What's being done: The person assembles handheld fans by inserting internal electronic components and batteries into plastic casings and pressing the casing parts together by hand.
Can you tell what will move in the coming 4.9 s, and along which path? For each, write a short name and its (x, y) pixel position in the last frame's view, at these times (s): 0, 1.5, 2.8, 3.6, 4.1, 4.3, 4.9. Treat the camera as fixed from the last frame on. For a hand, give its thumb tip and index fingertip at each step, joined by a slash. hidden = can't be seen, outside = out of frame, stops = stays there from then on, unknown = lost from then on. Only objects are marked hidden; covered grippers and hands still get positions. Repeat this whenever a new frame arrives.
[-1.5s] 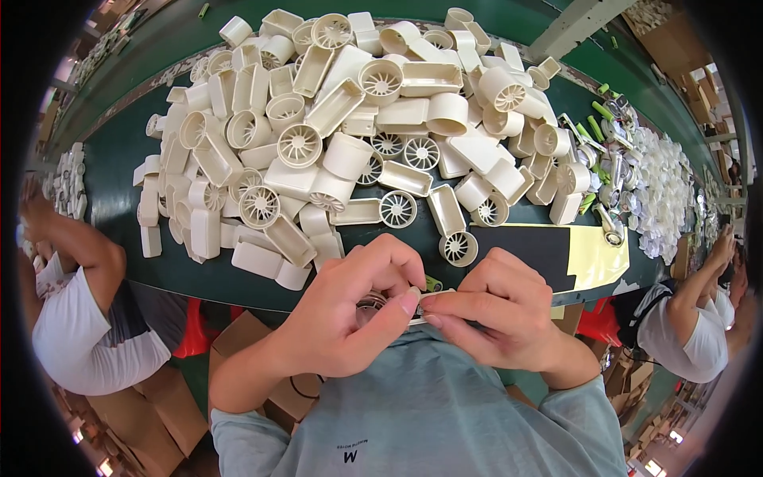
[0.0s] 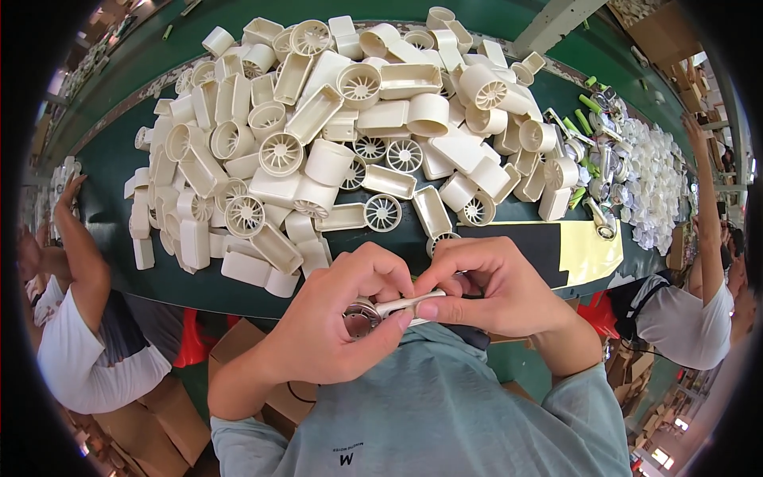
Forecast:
silver fan handle cover plate: hidden hidden (423, 248) (411, 257) stops
left hand: (407, 318)/(404, 288) (406, 313)/(399, 288) (397, 296)/(397, 282) (398, 307)/(396, 287) (403, 317)/(392, 295) (398, 317)/(392, 291) (407, 317)/(395, 294)
right hand: (425, 315)/(414, 297) (498, 272)/(475, 258) (409, 321)/(423, 283) (418, 328)/(418, 295) (420, 327)/(417, 297) (424, 324)/(417, 298) (426, 322)/(418, 295)

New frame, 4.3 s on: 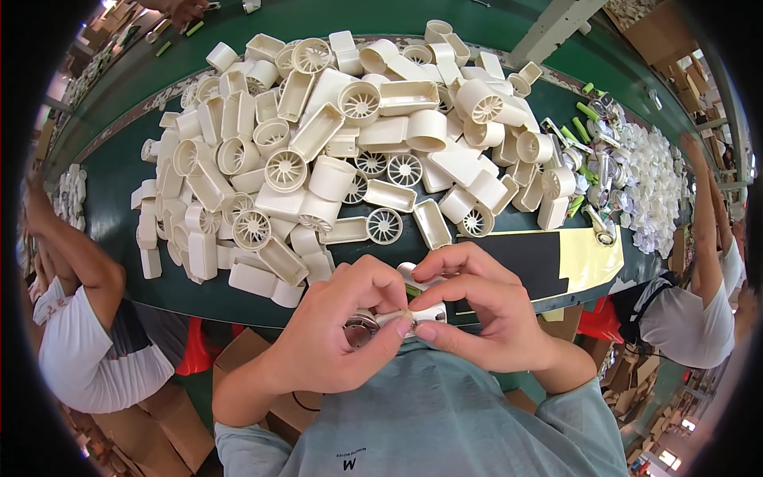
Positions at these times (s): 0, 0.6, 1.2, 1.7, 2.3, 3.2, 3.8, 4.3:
silver fan handle cover plate: (410, 273) (411, 272) (420, 268) (438, 325) (458, 303) (467, 286) (450, 289) (460, 293)
right hand: (425, 332)/(418, 307) (427, 330)/(419, 304) (437, 317)/(433, 293) (461, 335)/(464, 318) (480, 316)/(482, 288) (491, 297)/(483, 283) (476, 300)/(469, 281) (479, 293)/(473, 280)

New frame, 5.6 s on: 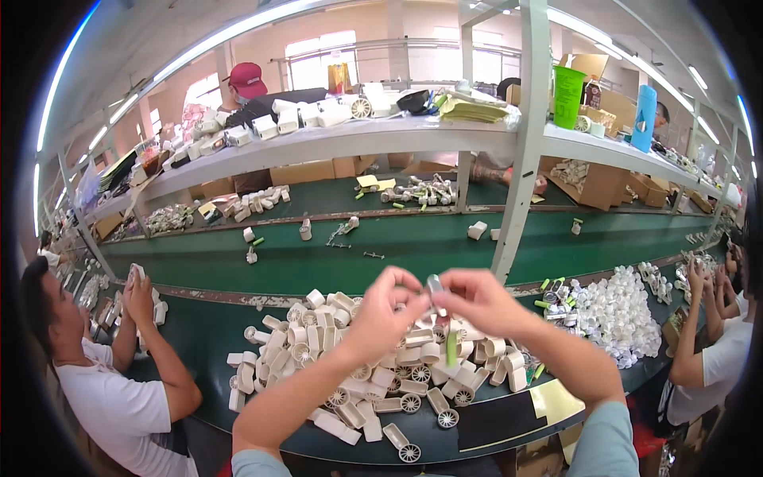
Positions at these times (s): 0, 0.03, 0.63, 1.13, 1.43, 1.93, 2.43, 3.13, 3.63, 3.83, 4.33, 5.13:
white fan front assembly with chrome ring and green battery: (432, 304) (433, 291) (426, 74) (491, 56) (442, 60) hidden hidden hidden hidden hidden hidden hidden
cream plastic fan casing: (402, 444) (402, 444) (402, 444) (402, 444) (402, 444) (402, 444) (411, 440) (432, 432) (423, 429) (420, 426) (418, 422) (432, 451)
chrome fan front assembly with green battery: hidden hidden hidden hidden hidden hidden hidden hidden hidden (559, 312) (551, 302) (452, 416)
left hand: (426, 301)/(418, 289) (426, 284)/(418, 274) (372, 232)/(363, 205) (366, 386)/(373, 365) (365, 405)/(369, 386) (388, 433)/(386, 415) (426, 459)/(437, 431) (430, 425)/(434, 405) (419, 428)/(423, 408) (417, 424)/(418, 404) (410, 420)/(412, 399) (429, 437)/(448, 425)
right hand: (437, 302)/(429, 299) (435, 283)/(429, 284) (447, 64)/(446, 67) (494, 54)/(499, 51) (451, 51)/(449, 51) (467, 77)/(462, 72) (469, 404)/(466, 394) (470, 309)/(465, 299) (545, 332)/(549, 324) (549, 334)/(550, 322) (561, 313)/(557, 301) (462, 421)/(455, 406)

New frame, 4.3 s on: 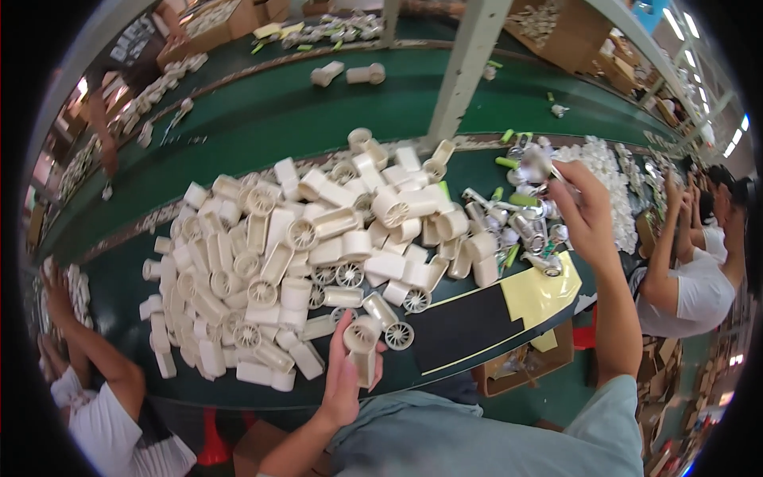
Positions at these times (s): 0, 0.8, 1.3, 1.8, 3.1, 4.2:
cream plastic fan casing: (362, 346) (390, 388) (389, 373) (403, 370) (407, 362) (393, 361)
chrome fan front assembly with green battery: (539, 167) (406, 351) (411, 341) (417, 338) (400, 330) (382, 335)
small black foam pad: hidden hidden hidden hidden (515, 344) (426, 345)
left hand: (349, 358)/(348, 312) (381, 377)/(403, 340) (372, 369)/(394, 332) (387, 378)/(394, 344) (393, 372)/(400, 344) (378, 374)/(386, 344)
right hand: (556, 186)/(549, 167) (422, 356)/(409, 337) (434, 345)/(412, 333) (439, 343)/(419, 330) (521, 353)/(528, 344) (428, 361)/(427, 332)

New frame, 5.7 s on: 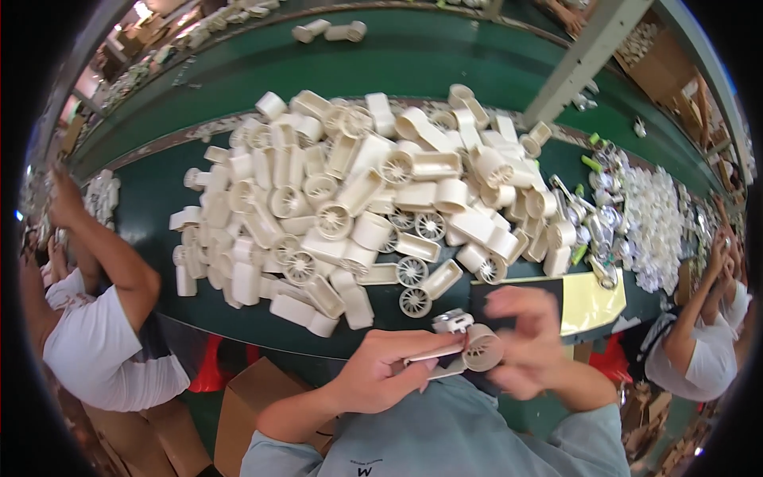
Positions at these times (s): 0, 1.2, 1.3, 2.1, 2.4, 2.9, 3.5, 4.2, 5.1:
cream plastic fan casing: (463, 355) (438, 356) (436, 369) (467, 331) (485, 313) (477, 331) (465, 327) (465, 330) (456, 310)
chrome fan front assembly with green battery: (452, 322) (448, 328) (449, 333) (448, 326) (452, 340) (477, 353) (477, 344) (467, 307) hidden
left hand: (429, 362)/(462, 334) (445, 356)/(441, 329) (448, 358)/(445, 329) (446, 347)/(447, 309) (450, 352)/(455, 318) (473, 363)/(461, 323) (462, 356)/(455, 323) (458, 354)/(457, 313) (445, 335)/(427, 285)
right hand: (492, 374)/(483, 339) (477, 346)/(483, 322) (477, 353)/(482, 328) (470, 340)/(480, 318) (486, 324)/(474, 289) (489, 304)/(468, 315) (487, 299)/(465, 311) (482, 292)/(461, 302) (467, 319)/(456, 277)

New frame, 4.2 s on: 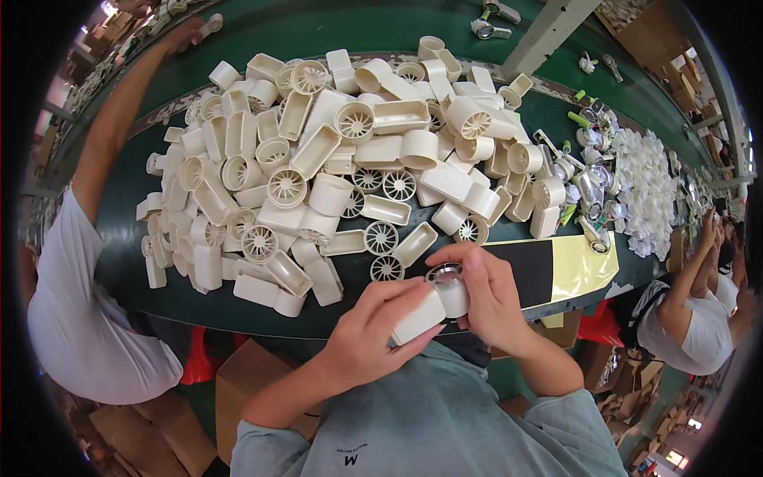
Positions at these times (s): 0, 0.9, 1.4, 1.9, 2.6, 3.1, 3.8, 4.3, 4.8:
cream plastic fan casing: (429, 310) (414, 285) (362, 41) outside stops
cream plastic fan casing: (408, 252) (411, 247) (413, 245) (417, 307) (399, 308) (440, 306) (430, 320) (446, 325) (453, 311)
chrome fan front assembly with green battery: (490, 30) (490, 30) (490, 30) (435, 10) (503, 209) (476, 328) (493, 273) (471, 282) (469, 281)
left hand: (436, 328)/(430, 283) (419, 308)/(395, 252) (409, 278)/(402, 240) (427, 330)/(408, 290) (400, 279)/(415, 244) (405, 289)/(437, 292) (425, 316)/(440, 299) (438, 336)/(453, 302) (443, 325)/(451, 297)
right hand: (459, 257)/(437, 269) (439, 291)/(424, 241) (474, 47)/(460, 36) (448, 29)/(430, 9) (541, 168)/(495, 158) (515, 315)/(498, 301) (516, 254)/(515, 241) (555, 284)/(565, 264) (543, 268)/(546, 252)

